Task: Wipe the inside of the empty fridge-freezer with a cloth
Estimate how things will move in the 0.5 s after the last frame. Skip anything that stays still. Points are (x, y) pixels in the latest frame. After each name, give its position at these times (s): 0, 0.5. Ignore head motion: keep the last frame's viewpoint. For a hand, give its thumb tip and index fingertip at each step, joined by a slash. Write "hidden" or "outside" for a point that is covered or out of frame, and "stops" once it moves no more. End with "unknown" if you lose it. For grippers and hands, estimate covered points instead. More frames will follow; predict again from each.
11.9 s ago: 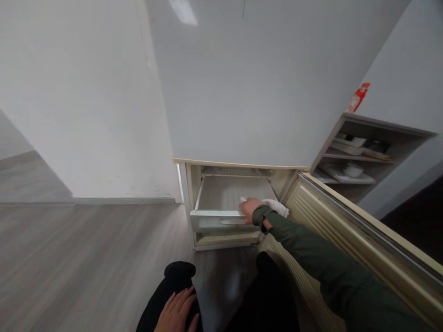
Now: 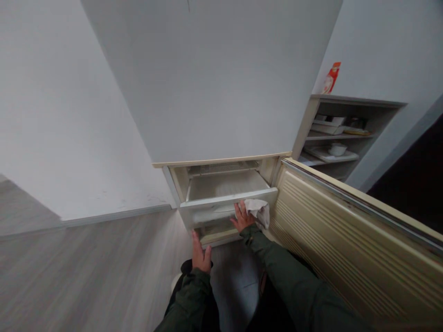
white cleaning cloth: (259, 209) (248, 193)
left hand: (207, 243)/(194, 233) (207, 244)/(203, 236)
right hand: (233, 219)/(234, 206) (234, 200)/(231, 190)

